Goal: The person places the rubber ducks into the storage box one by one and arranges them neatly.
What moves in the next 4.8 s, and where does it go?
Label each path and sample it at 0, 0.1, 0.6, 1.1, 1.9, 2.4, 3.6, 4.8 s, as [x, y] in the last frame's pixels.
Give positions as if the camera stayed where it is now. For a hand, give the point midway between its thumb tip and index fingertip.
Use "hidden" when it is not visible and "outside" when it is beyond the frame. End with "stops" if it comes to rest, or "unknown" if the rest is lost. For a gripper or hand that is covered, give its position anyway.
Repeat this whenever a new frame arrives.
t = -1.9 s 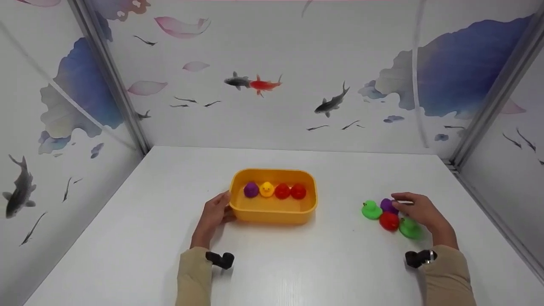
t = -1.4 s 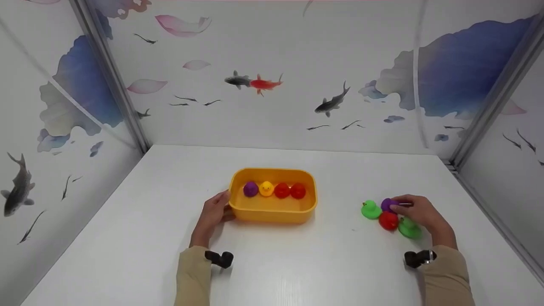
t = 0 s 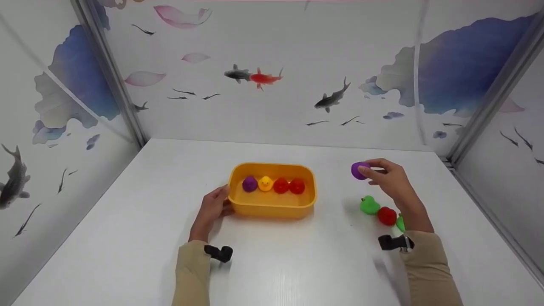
purple rubber duck: [360, 171] [354, 169] [326, 163] [303, 168] [270, 181] [257, 189] [246, 196] [247, 196]
right hand: [363, 166] [358, 165] [329, 160] [305, 166] [270, 180] [258, 187] [249, 194] [300, 183]

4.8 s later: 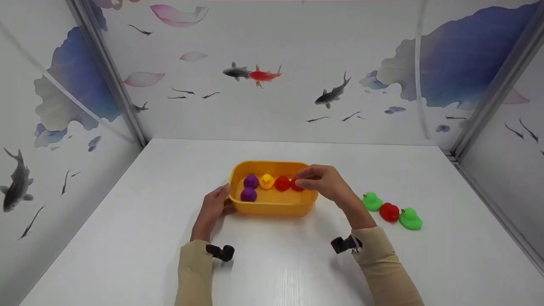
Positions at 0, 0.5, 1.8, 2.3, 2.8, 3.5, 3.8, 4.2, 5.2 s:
green rubber duck: [372, 201] [372, 201] [372, 201] [371, 202] [365, 190] [345, 183] [333, 180] [323, 179] [289, 179]
right hand: [300, 180] [343, 169] [371, 192] [368, 198] [364, 186] [346, 180] [336, 178] [325, 176] [292, 177]

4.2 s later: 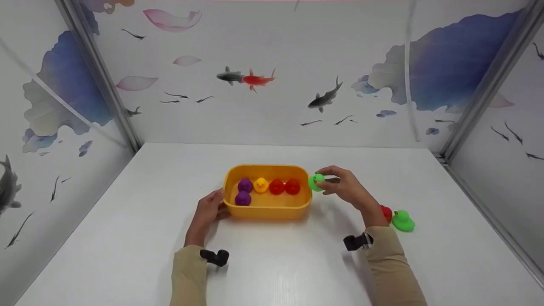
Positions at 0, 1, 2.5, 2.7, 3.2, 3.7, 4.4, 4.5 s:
green rubber duck: [317, 182] [283, 182] [260, 199] stops
right hand: [319, 179] [287, 180] [265, 196] [265, 195] [265, 196] [276, 192] [347, 179] [356, 179]

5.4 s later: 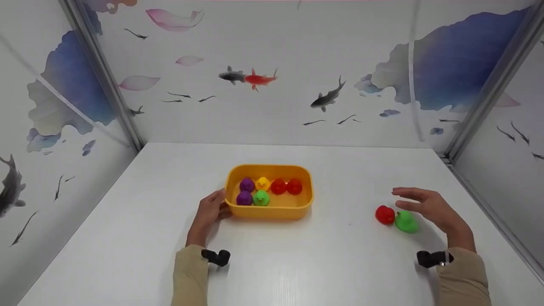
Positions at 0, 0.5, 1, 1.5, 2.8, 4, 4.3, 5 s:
red rubber duck: [385, 215] [385, 215] [384, 214] [380, 195] [324, 178] [282, 195] [279, 199] [277, 199]
right hand: [397, 198] [391, 209] [387, 210] [383, 194] [326, 176] [283, 193] stops

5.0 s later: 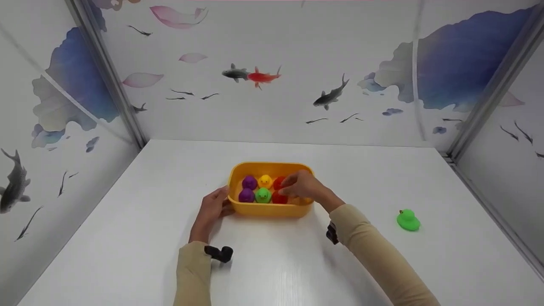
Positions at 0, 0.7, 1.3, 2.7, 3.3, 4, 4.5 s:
green rubber duck: [409, 220] [409, 220] [409, 220] [408, 220] [407, 219] [392, 202] [372, 198]
right hand: [285, 191] [328, 191] [378, 187] [407, 215] [406, 215] [390, 198] [371, 196]

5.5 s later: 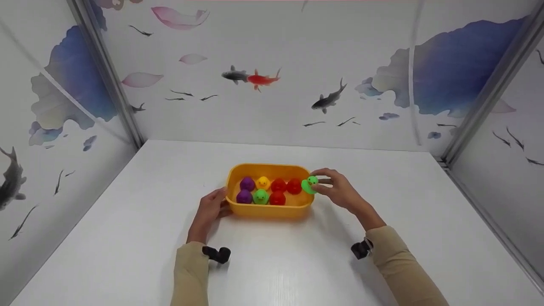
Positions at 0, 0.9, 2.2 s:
green rubber duck: [310, 184] [297, 193] [294, 198]
right hand: [314, 183] [301, 190] [299, 194]

